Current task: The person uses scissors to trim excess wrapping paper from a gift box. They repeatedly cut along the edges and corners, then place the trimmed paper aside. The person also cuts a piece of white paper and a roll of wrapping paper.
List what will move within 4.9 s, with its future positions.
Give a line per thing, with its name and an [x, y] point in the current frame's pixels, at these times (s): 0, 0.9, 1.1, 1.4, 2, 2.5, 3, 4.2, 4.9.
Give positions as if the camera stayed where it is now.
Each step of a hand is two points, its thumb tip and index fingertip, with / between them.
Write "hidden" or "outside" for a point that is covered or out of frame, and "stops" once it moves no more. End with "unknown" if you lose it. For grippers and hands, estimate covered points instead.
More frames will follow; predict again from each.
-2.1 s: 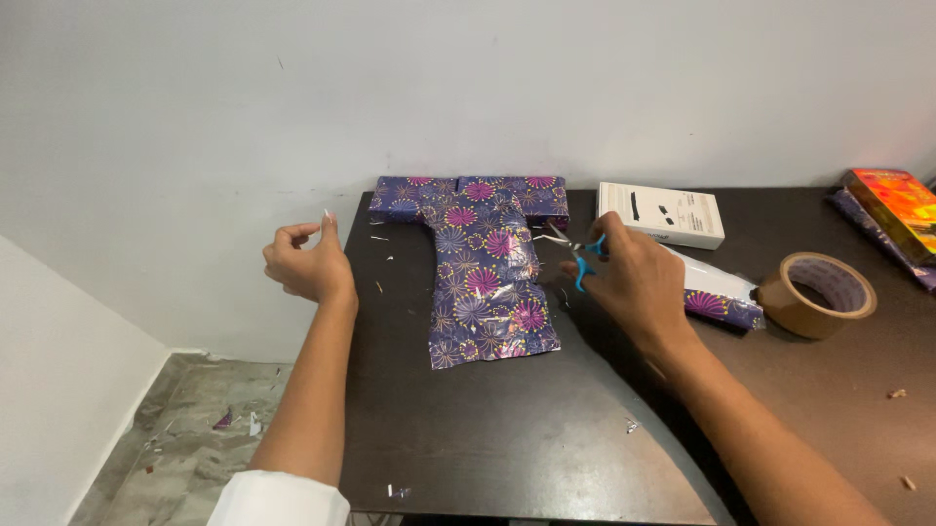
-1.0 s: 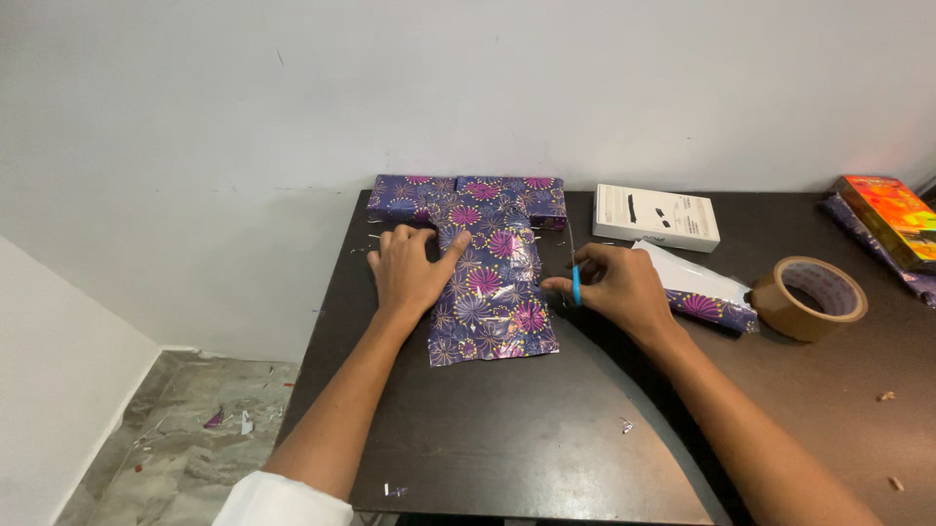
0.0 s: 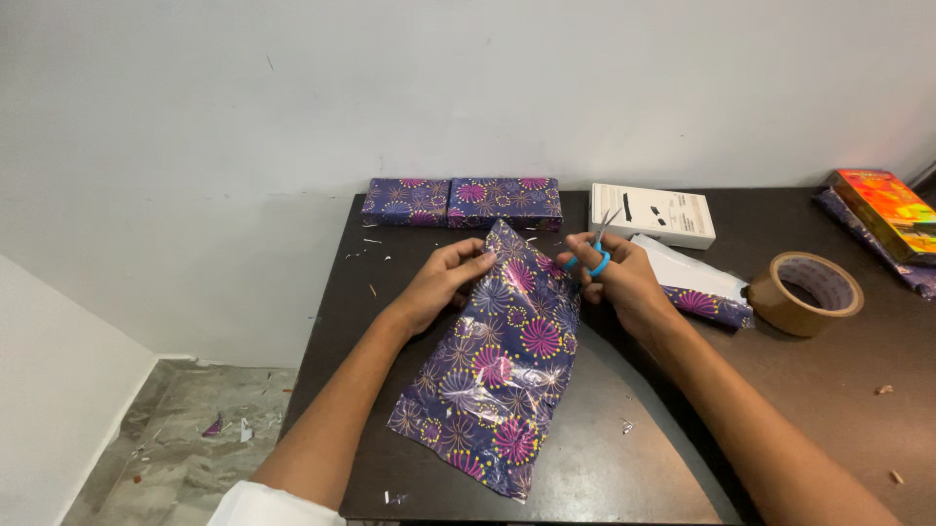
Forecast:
blue-handled scissors: [597, 248] [570, 275] [572, 271] [576, 268] [596, 249] [604, 253] [589, 249] [530, 301] [534, 299]
large purple firework wrapping paper sheet: [494, 358] [475, 370] [476, 367] [476, 354] [483, 296] [477, 274] [463, 259] [451, 246] [456, 252]
left hand: [491, 262]/[499, 262] [497, 294]/[502, 268] [492, 302]/[499, 264] [489, 293]/[490, 261] [476, 240]/[465, 210] [598, 321]/[594, 331] [535, 272]/[533, 273] [515, 258]/[508, 263] [525, 263]/[518, 275]
right hand: [574, 240]/[568, 247] [550, 294]/[547, 275] [550, 291]/[551, 270] [554, 285]/[553, 265] [568, 258]/[573, 249] [575, 245]/[583, 238] [560, 253]/[571, 244] [505, 301]/[503, 309] [511, 294]/[508, 305]

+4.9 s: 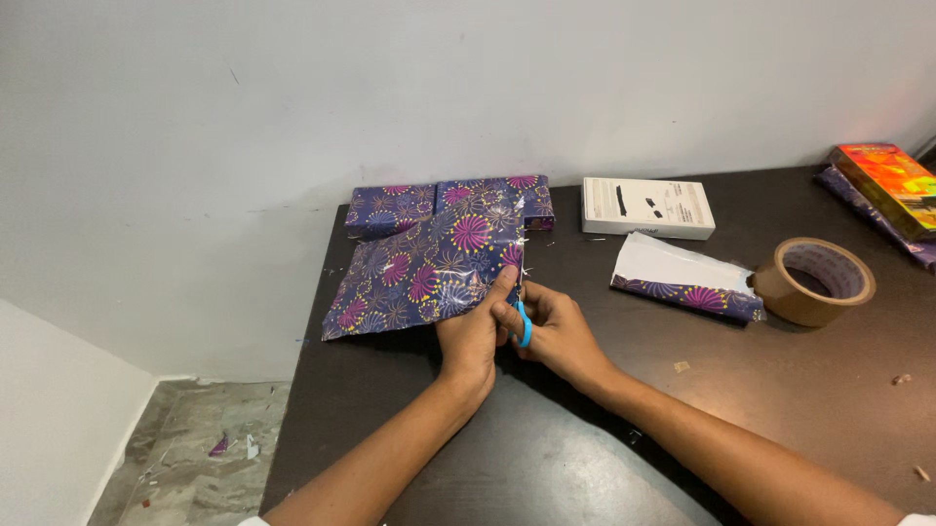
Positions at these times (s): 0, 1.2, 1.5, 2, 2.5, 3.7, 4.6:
blue-handled scissors: [522, 308] [526, 304] [528, 303] [530, 298] [534, 292] [538, 288] [550, 276]
large purple firework wrapping paper sheet: [434, 269] [436, 270] [436, 271] [440, 272] [444, 270] [445, 274] [459, 271]
left hand: [510, 272]/[504, 286] [509, 275]/[508, 286] [510, 274]/[506, 280] [513, 277]/[510, 280] [517, 281]/[513, 279] [519, 283]/[512, 279] [530, 284]/[520, 266]
right hand: [497, 306]/[497, 316] [503, 301]/[501, 313] [503, 301]/[499, 310] [506, 294]/[504, 307] [514, 282]/[508, 304] [516, 280]/[527, 279] [532, 264]/[540, 265]

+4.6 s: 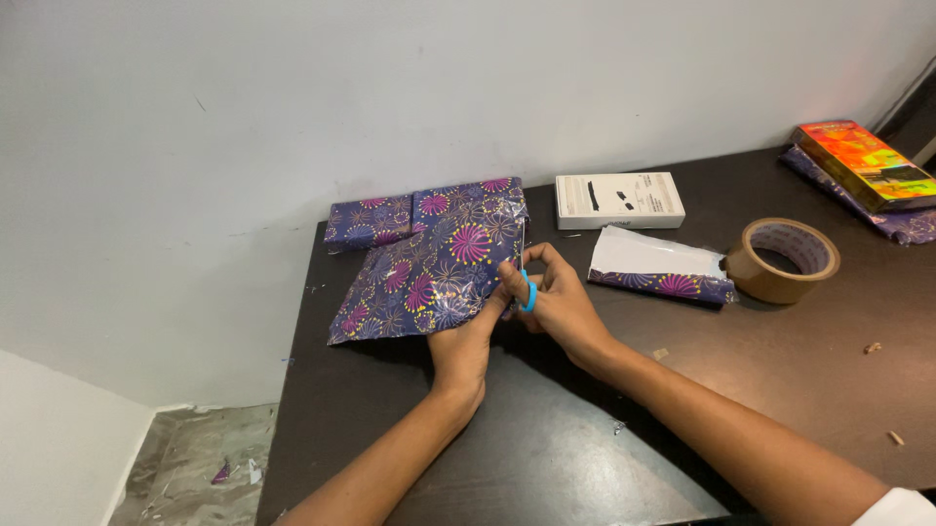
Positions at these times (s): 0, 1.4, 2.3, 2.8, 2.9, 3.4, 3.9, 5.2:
blue-handled scissors: [525, 276] [530, 270] [544, 260] [552, 253] [554, 253] [574, 237] [568, 252] [516, 318]
large purple firework wrapping paper sheet: [434, 279] [438, 283] [446, 286] [452, 285] [452, 285] [441, 281] [445, 311] [433, 313]
left hand: [505, 286]/[494, 269] [513, 295]/[500, 274] [522, 298]/[505, 278] [526, 299]/[511, 280] [525, 300]/[510, 279] [518, 290]/[509, 285] [581, 361]/[601, 383] [435, 284]/[405, 255]
right hand: [505, 266]/[515, 266] [506, 269]/[517, 268] [519, 254]/[530, 264] [527, 250]/[537, 260] [526, 251]/[537, 259] [540, 254]/[576, 238] [552, 274]/[580, 238] [510, 335]/[495, 302]

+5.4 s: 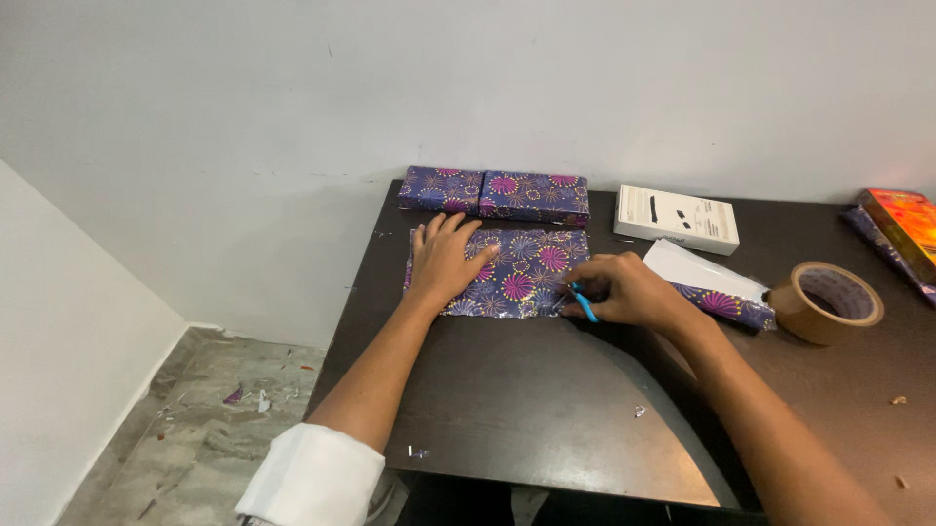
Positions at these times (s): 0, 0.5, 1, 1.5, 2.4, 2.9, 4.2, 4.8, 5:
blue-handled scissors: [578, 297] [675, 357] [725, 394] [701, 391] [688, 369] stops
large purple firework wrapping paper sheet: [496, 272] [503, 266] [513, 248] [555, 238] [551, 279] [537, 268] [541, 268] stops
white iPhone box: [676, 218] [676, 218] [676, 218] [676, 218] [676, 208] [637, 154] [546, 250] [552, 262] [549, 260]
left hand: [497, 251]/[474, 222] [499, 246]/[480, 226] [508, 229]/[489, 201] [530, 256]/[537, 254] [554, 296]/[550, 283] [537, 289]/[532, 271] [473, 240]/[458, 234] [476, 242]/[459, 228] [474, 242]/[460, 236]
right hand: [566, 315]/[561, 285] [682, 389]/[678, 343] [766, 432]/[727, 374] [726, 388]/[707, 363] [723, 246]/[682, 182] [645, 220]/[675, 127] [597, 248]/[584, 245] [602, 257]/[612, 241] [598, 258]/[610, 241]

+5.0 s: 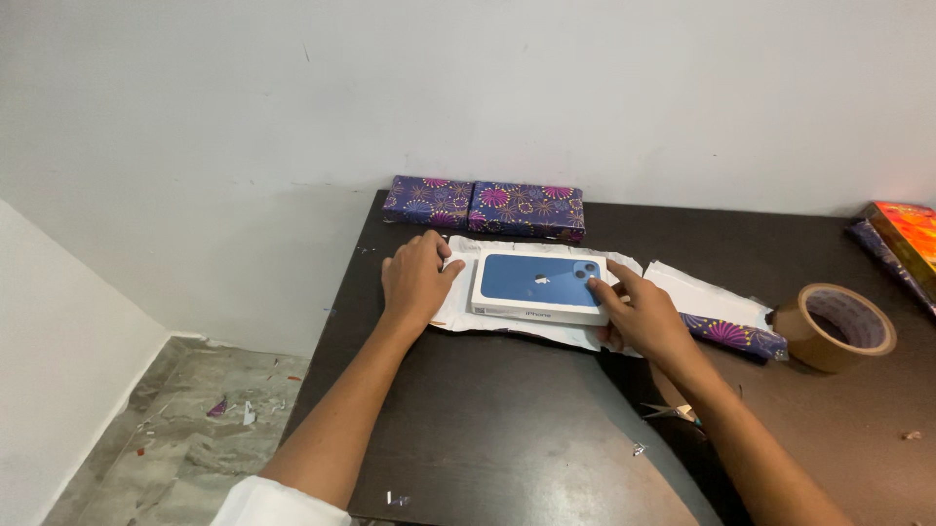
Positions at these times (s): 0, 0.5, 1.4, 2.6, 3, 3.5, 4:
blue-handled scissors: [679, 412] [679, 412] [679, 412] [703, 424] [686, 412] [590, 338] [538, 267]
large purple firework wrapping paper sheet: [534, 294] [536, 297] [556, 299] stops
small folded purple wrapping paper piece: [714, 313] [714, 313] [628, 295] [507, 219] [453, 212] [437, 223] [434, 211]
left hand: [460, 264]/[445, 257] [485, 255]/[474, 251] [557, 279]/[557, 252] [492, 230]/[500, 238] [487, 231]/[496, 232] [486, 223]/[499, 232] [493, 226]/[494, 218]
right hand: [591, 286]/[605, 266] [579, 298]/[599, 264] [688, 266]/[670, 246] [724, 446]/[695, 393] [703, 423]/[669, 384] [607, 354]/[580, 323] [515, 274]/[529, 262]

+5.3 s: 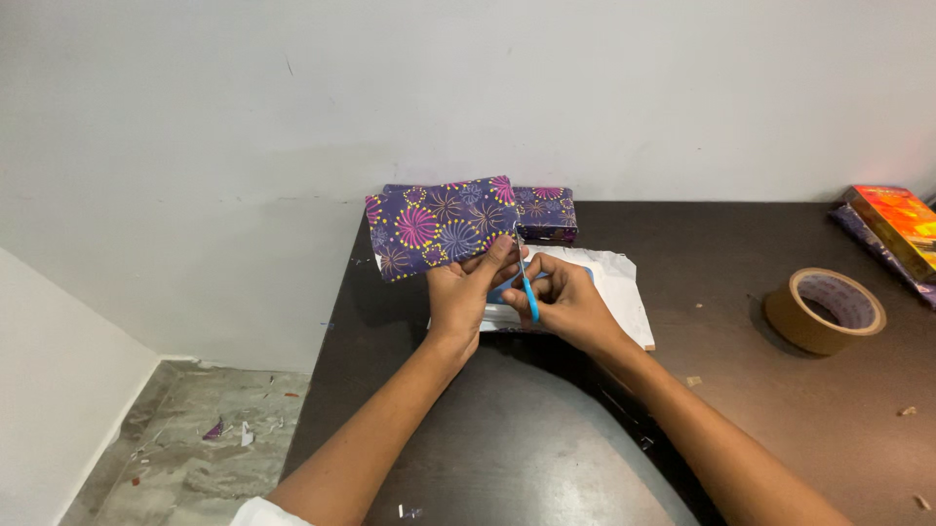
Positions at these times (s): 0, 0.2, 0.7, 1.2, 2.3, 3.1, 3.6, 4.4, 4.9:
blue-handled scissors: [526, 283] [532, 284] [535, 280] [537, 279] [541, 279] [543, 276] [549, 273] [560, 265] [561, 261]
small folded purple wrapping paper piece: [442, 225] [444, 225] [456, 229] [458, 230] [460, 226] [465, 233] [470, 237] stops
left hand: [504, 239]/[506, 238] [505, 242]/[506, 239] [514, 250]/[512, 243] [517, 254]/[513, 246] [509, 244]/[507, 236] [509, 246]/[503, 236] [512, 250]/[508, 244] [518, 255]/[513, 250] [518, 258]/[515, 256]
right hand: [509, 295]/[525, 290] [511, 291]/[522, 288] [514, 285]/[528, 283] [515, 284]/[528, 281] [519, 281]/[535, 281] [521, 278]/[533, 280] [527, 272]/[542, 268] [530, 261]/[547, 264] [532, 262]/[550, 261]

